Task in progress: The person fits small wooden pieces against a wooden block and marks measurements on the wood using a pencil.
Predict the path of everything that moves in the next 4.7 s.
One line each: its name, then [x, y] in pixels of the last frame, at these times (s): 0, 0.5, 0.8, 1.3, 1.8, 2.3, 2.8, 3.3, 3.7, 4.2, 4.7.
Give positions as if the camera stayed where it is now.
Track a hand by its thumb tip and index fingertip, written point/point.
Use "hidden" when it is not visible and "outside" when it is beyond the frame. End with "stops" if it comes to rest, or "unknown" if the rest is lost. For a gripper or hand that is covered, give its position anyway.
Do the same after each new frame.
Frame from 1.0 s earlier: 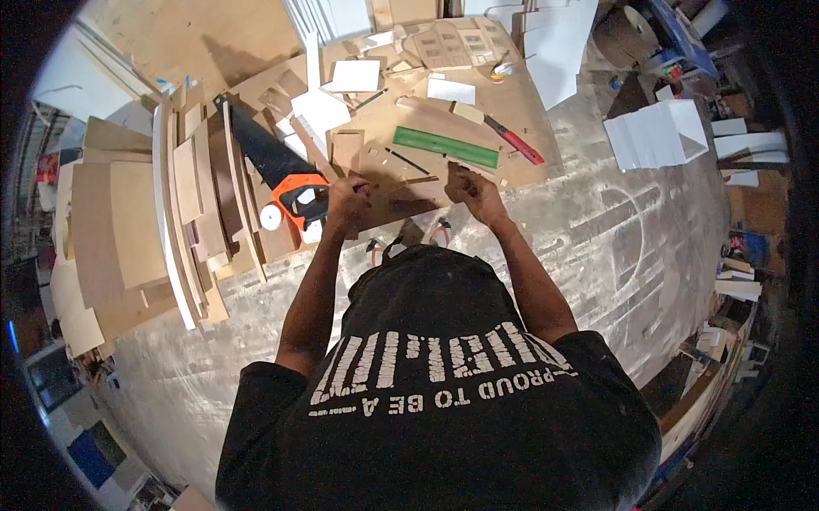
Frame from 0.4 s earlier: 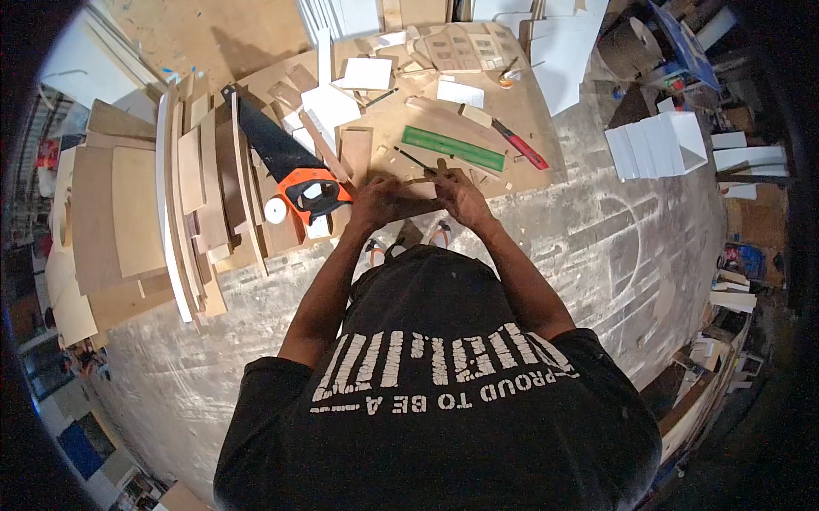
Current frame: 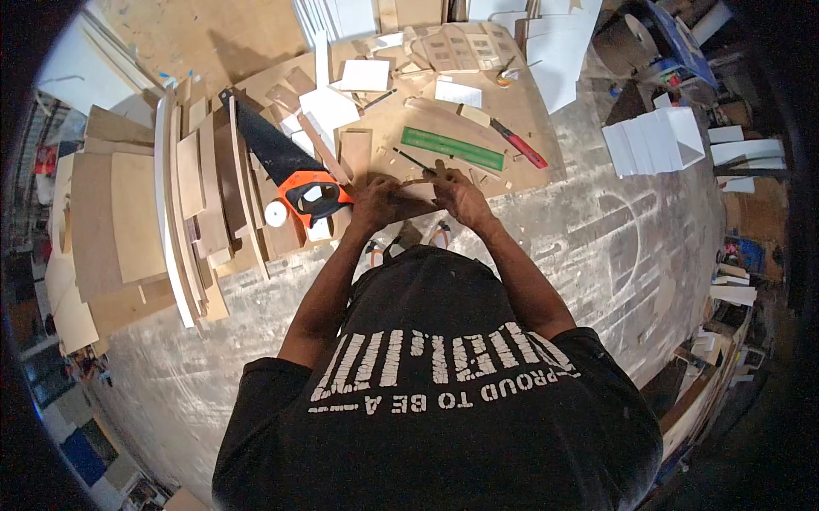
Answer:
left hand: [400, 204]/[397, 187] [395, 192]/[390, 190] [396, 193]/[392, 193] [401, 191]/[392, 192] [401, 202]/[391, 186] [406, 205]/[397, 178] [406, 202]/[399, 181] [396, 190]/[392, 189] stops
right hand: [443, 199]/[431, 176] [444, 201]/[435, 171] [450, 193]/[442, 166] [417, 194]/[413, 171] [442, 170]/[444, 151] [435, 194]/[421, 169] [434, 198]/[423, 176] [437, 197]/[425, 175] [446, 194]/[438, 168] [456, 189]/[452, 165] [450, 178]/[452, 162]

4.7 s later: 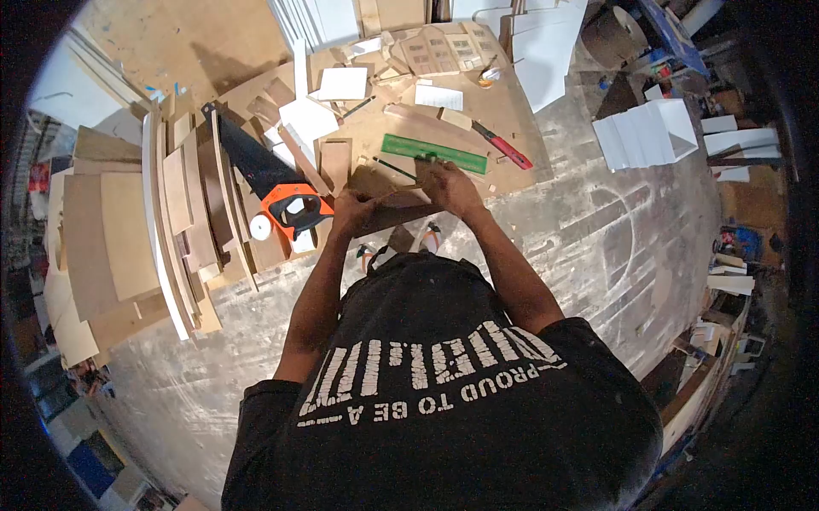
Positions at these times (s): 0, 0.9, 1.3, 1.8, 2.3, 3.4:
right hand: [430, 185]/[432, 169] [452, 189]/[451, 176] [429, 199]/[419, 186] [419, 198]/[408, 185] [418, 200]/[404, 188] [417, 207]/[408, 188]

